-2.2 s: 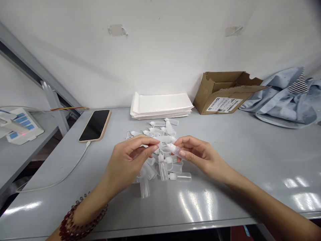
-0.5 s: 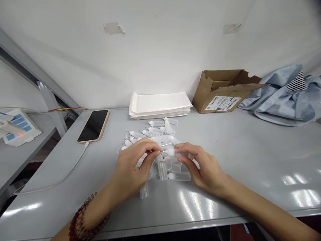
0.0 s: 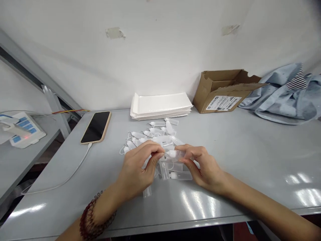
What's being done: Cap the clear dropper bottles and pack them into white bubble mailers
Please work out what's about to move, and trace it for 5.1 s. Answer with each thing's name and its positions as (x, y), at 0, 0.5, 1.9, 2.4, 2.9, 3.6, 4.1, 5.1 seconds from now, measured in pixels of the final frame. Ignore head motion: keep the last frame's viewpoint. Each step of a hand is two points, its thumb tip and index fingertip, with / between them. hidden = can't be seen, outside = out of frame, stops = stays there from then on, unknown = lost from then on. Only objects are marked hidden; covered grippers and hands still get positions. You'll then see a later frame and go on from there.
clear dropper bottle: (175, 154) (167, 152) hidden hidden hidden hidden hidden hidden
clear dropper bottle: (170, 129) (170, 129) (182, 141) (183, 143) (179, 149) (171, 162) stops
left hand: (160, 153)/(164, 156) (151, 144)/(153, 149) (158, 146)/(164, 155) (160, 149)/(160, 157) (153, 142)/(153, 150) (159, 142)/(156, 154) stops
right hand: (183, 159)/(183, 162) (179, 137)/(171, 128) (177, 144)/(177, 136) (178, 146)/(179, 138) (172, 156)/(174, 149) (165, 171)/(167, 160) (166, 171)/(167, 160) (168, 170)/(173, 173)

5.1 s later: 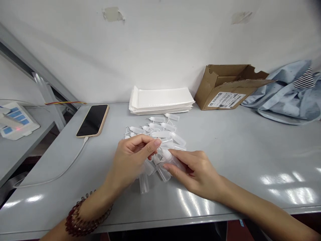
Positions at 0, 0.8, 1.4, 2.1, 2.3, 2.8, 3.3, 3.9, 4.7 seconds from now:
clear dropper bottle: (172, 159) (172, 158) (158, 156) (150, 155) (150, 155) hidden hidden hidden hidden
clear dropper bottle: (173, 116) (173, 116) (173, 116) (183, 120) (187, 122) (181, 128) (180, 134) (177, 137) (176, 141)
left hand: (160, 140)/(156, 152) (163, 145)/(162, 155) (153, 136)/(152, 142) (146, 134)/(147, 137) (148, 135)/(150, 138) (168, 155)/(171, 154) (169, 156)/(170, 161) (156, 141)/(159, 145) (159, 146)/(162, 148)
right hand: (167, 167)/(172, 171) (168, 166)/(172, 170) (184, 124)/(180, 122) (184, 121)/(181, 124) (189, 122)/(188, 120) (185, 133)/(182, 128) (180, 138)/(180, 128) (187, 140)/(178, 128) (191, 141)/(179, 132)

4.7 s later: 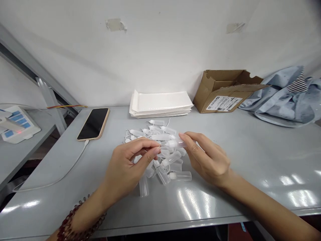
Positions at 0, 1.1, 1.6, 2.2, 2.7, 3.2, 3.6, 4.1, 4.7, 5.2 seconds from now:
clear dropper bottle: (176, 144) (174, 150) (170, 149) (165, 144) hidden hidden hidden hidden hidden hidden
clear dropper bottle: (170, 131) (170, 131) (170, 131) (170, 131) (178, 132) (184, 131) (180, 138) (174, 148) stops
left hand: (159, 149)/(162, 151) (159, 151)/(162, 157) (157, 148)/(161, 152) (146, 138)/(148, 136) (146, 137)/(147, 136) (150, 140)/(152, 133) (154, 143)/(157, 140) (153, 143)/(155, 143) (155, 147)/(158, 147) (155, 147)/(155, 143)
right hand: (190, 144)/(179, 136) (185, 152)/(176, 145) (176, 153)/(171, 145) (174, 134)/(165, 133) (178, 134)/(174, 135) (186, 127)/(185, 127) (183, 134)/(181, 132) (178, 145)/(176, 143) stops

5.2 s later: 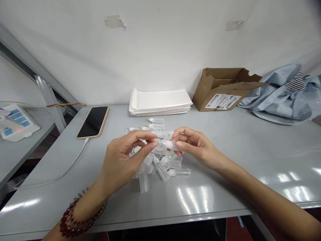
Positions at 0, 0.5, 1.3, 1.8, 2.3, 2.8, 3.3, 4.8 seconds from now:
clear dropper bottle: (173, 145) (172, 144) (172, 148) (170, 150) (157, 154) (157, 154) (157, 154) hidden
clear dropper bottle: hidden hidden hidden hidden hidden hidden (166, 125) (185, 136)
left hand: (155, 144)/(155, 139) (153, 144)/(155, 140) (156, 148)/(161, 148) (155, 146)/(159, 146) (146, 137)/(148, 139) (138, 130)/(140, 128) (139, 131)/(142, 130) (166, 156)/(167, 157)
right hand: (176, 143)/(175, 141) (175, 143)/(173, 142) (176, 148)/(165, 146) (173, 153)/(165, 149) (176, 141)/(173, 143) (165, 125)/(161, 127) (166, 127)/(164, 125) (178, 140)/(178, 137)

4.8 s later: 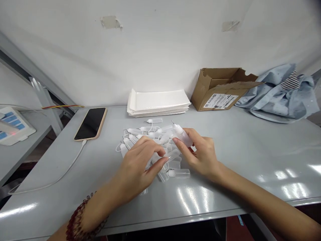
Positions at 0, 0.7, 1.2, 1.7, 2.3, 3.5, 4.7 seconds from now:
clear dropper bottle: (183, 136) (174, 144) (174, 146) (174, 146) (170, 148) (141, 132) (143, 137)
left hand: (164, 157)/(165, 158) (152, 144)/(157, 146) (153, 144)/(157, 146) (153, 144)/(157, 146) (154, 146)/(159, 150) (126, 122)/(128, 126) (137, 130)/(138, 126)
right hand: (177, 140)/(177, 138) (172, 147)/(169, 145) (172, 149)/(169, 145) (173, 150)/(169, 145) (173, 151)/(170, 146) (168, 138)/(167, 141) (156, 125)/(155, 121)

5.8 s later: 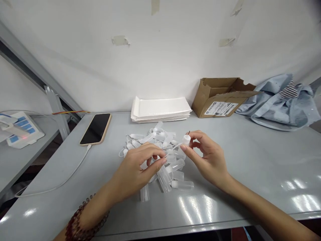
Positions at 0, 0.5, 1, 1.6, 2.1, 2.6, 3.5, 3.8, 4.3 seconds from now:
clear dropper bottle: (187, 141) (180, 152) (177, 156) (178, 156) (178, 156) (179, 157) (179, 158) stops
left hand: (164, 158)/(167, 161) (158, 149)/(163, 150) (159, 151)/(163, 153) (159, 151)/(163, 154) (160, 152)/(163, 155) (160, 152)/(164, 155) (162, 152)/(165, 156) (161, 153)/(165, 156) (162, 156)/(166, 160)
right hand: (183, 146)/(185, 142) (177, 157)/(174, 149) (176, 163)/(172, 153) (176, 163)/(172, 154) (177, 162)/(172, 154) (179, 163)/(173, 155) stops

